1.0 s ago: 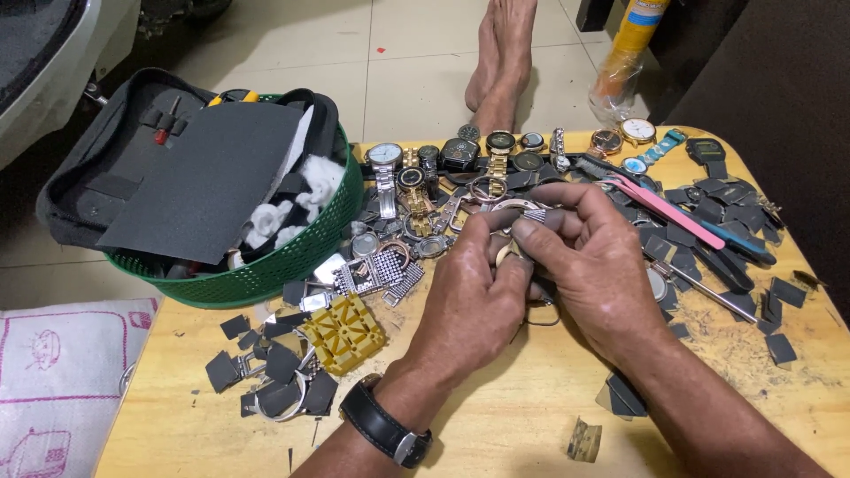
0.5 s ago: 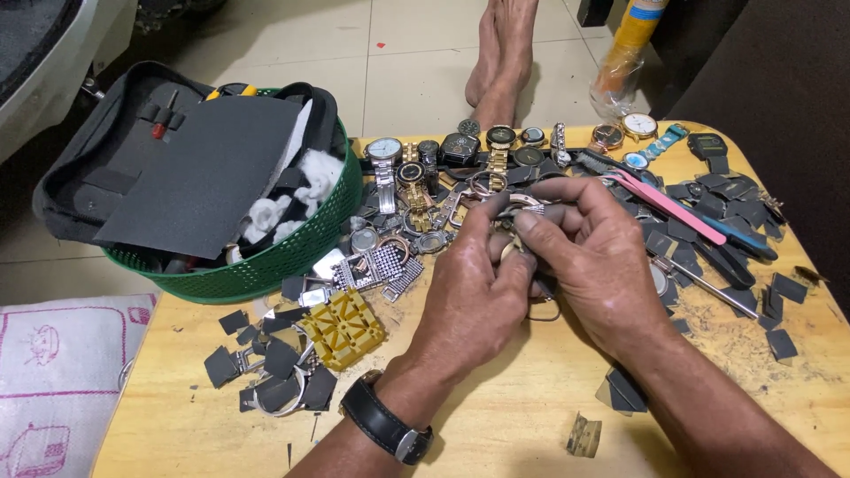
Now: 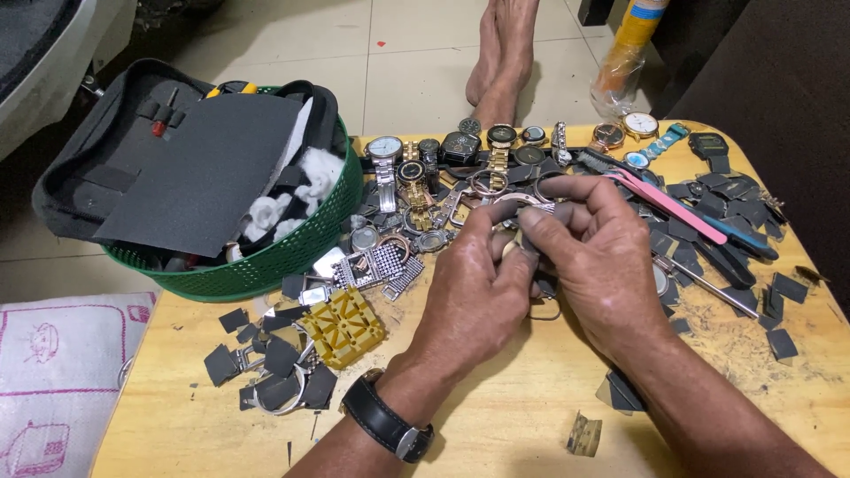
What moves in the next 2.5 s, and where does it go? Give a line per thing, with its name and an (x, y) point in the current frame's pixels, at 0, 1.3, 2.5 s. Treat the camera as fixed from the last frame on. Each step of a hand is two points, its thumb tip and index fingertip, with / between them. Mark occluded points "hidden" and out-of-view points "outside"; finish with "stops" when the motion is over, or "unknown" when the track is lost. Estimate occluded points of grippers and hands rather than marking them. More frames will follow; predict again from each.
metal wristwatch with silver band: (523, 234) (555, 243) (540, 234)
left hand: (528, 255)/(519, 205) (566, 276)/(556, 272) (535, 247)/(542, 252)
right hand: (535, 226)/(542, 183) (560, 206)/(572, 178) (550, 209)/(553, 183)

